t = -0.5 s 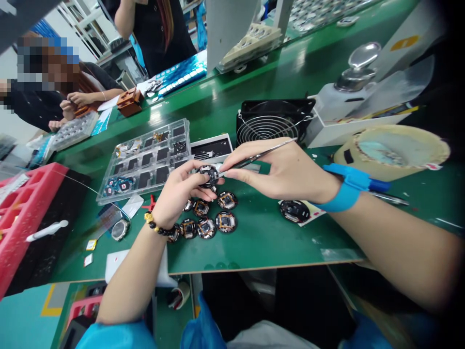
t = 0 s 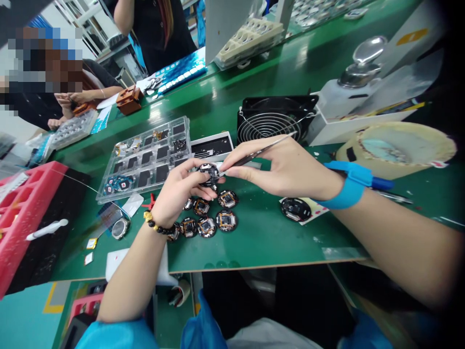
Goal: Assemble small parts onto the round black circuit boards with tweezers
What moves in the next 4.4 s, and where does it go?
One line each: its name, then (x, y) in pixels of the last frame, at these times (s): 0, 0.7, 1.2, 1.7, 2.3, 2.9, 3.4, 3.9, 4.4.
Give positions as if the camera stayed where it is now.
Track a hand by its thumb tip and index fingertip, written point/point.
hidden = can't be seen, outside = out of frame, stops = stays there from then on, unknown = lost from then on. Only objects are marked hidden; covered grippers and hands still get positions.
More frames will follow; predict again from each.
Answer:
black metal tweezers: (257, 152) (259, 180) (261, 185) (290, 167) (255, 156) (261, 173) (339, 126) (290, 135) (270, 152)
round black circuit board: (209, 174) (206, 173) (205, 172) (223, 183) (209, 177) (208, 175) (220, 182) (215, 172) (212, 170)
left hand: (213, 176)/(212, 170) (209, 174)/(208, 168) (208, 171)/(210, 170) (220, 183)/(229, 179) (212, 177)/(219, 174) (210, 175)/(214, 174) (220, 184)/(232, 172) (226, 189)/(226, 155) (218, 175)/(223, 154)
right hand: (227, 171)/(219, 174) (227, 181)/(218, 187) (231, 182)/(218, 187) (238, 167)/(226, 170) (228, 173)/(219, 175) (224, 182)/(216, 185) (252, 142)/(242, 143) (239, 150)/(232, 151) (231, 164)/(223, 166)

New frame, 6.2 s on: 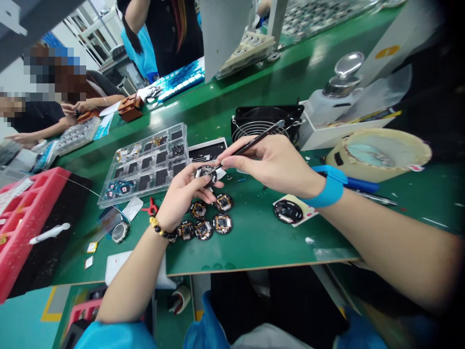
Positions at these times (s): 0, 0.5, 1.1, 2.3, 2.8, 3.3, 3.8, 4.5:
black metal tweezers: (251, 144) (239, 146) (237, 148) (247, 157) (244, 155) (246, 156) (247, 154) (238, 165)
left hand: (214, 176)/(215, 167) (213, 172)/(209, 175) (213, 175)/(209, 180) (212, 168)/(207, 171) (213, 171)/(210, 173) (213, 167)/(206, 173) (215, 170)/(208, 160) (219, 178)/(208, 159)
right hand: (219, 161)/(218, 162) (219, 152)/(219, 155) (220, 150)/(218, 155) (216, 165)/(213, 165) (215, 163)/(212, 167) (213, 167)/(212, 169) (217, 163)/(210, 159) (212, 175)/(206, 173)

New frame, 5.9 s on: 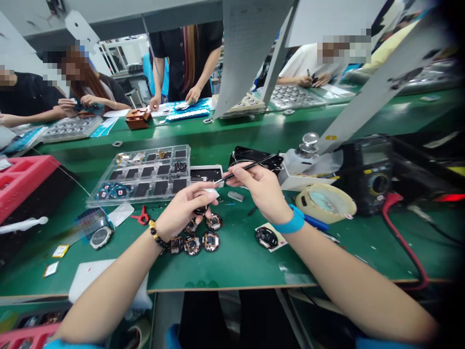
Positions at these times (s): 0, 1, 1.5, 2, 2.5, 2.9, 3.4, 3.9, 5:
black metal tweezers: (246, 169) (256, 168) (240, 179) (233, 188) (251, 176) (245, 171) (249, 173) (251, 183) (273, 158)
round black circuit board: (201, 205) (194, 199) (190, 201) (199, 211) (198, 199) (220, 213) (244, 235) (253, 231) (250, 234)
left hand: (218, 196)/(217, 188) (205, 183)/(205, 190) (203, 181)/(205, 195) (217, 192)/(205, 206) (201, 175)/(214, 190) (229, 226)/(230, 204) (248, 247)/(252, 222) (249, 235)/(246, 215) (229, 209)/(225, 214)
right hand: (232, 168)/(228, 172) (254, 158)/(241, 171) (232, 173)/(221, 182) (211, 198)/(210, 197) (230, 173)/(243, 194) (235, 175)/(240, 190) (236, 185)/(227, 181) (242, 203)/(247, 203) (258, 154)/(234, 164)

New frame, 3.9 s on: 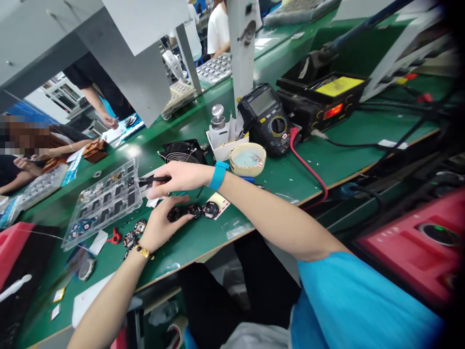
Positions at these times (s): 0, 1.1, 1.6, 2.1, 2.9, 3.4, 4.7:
black metal tweezers: (155, 179) (167, 152) (246, 204) (231, 217) (230, 226) stops
left hand: (192, 215)/(188, 200) (162, 203)/(167, 207) (164, 205)/(172, 207) (215, 220)/(210, 201) (214, 226)/(212, 208) stops
right hand: (147, 199)/(164, 194) (150, 156)/(148, 168) (221, 207)/(218, 202) (221, 219)/(213, 215) (216, 227)/(207, 223) (219, 221)/(211, 221) (217, 225)/(209, 222)

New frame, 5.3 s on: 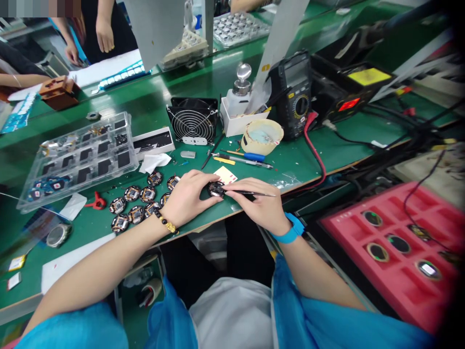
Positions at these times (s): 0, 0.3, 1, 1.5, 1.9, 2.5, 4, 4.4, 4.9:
black metal tweezers: (248, 193) (249, 192) (260, 188) (258, 168) (246, 175) (253, 169) (250, 176) (253, 168) (257, 169)
left hand: (222, 199)/(221, 180) (221, 199)/(222, 180) (221, 199)/(222, 180) (216, 185)/(213, 175) (220, 190)/(208, 179) (203, 172)/(196, 178) (216, 190)/(211, 194) (196, 169)/(190, 177) (188, 163)/(197, 153)
right hand: (228, 191)/(223, 189) (230, 189)/(224, 188) (239, 182)/(233, 180) (237, 167)/(231, 167) (226, 179)/(220, 171) (233, 170)/(226, 170) (241, 174)/(235, 175) (249, 164)/(239, 168) (241, 168)/(235, 170)

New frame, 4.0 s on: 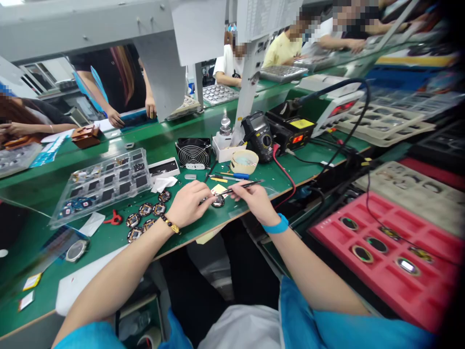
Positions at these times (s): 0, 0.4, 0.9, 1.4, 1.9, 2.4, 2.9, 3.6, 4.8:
round black circuit board with copper parts: hidden hidden hidden (179, 200) (179, 200) (179, 200) (179, 200) (179, 200) (186, 208)
left hand: (217, 198)/(213, 203) (201, 182)/(196, 190) (195, 179)/(201, 173) (187, 164)/(186, 170) (81, 331)/(80, 311) (65, 333)/(57, 328) unknown
right hand: (233, 185)/(230, 189) (238, 177)/(232, 183) (233, 180)/(229, 184) (232, 183)/(228, 187) (230, 188)/(226, 188) (224, 196)/(225, 190) (222, 187)/(222, 191) (232, 192)/(226, 196) (236, 206)/(225, 189)

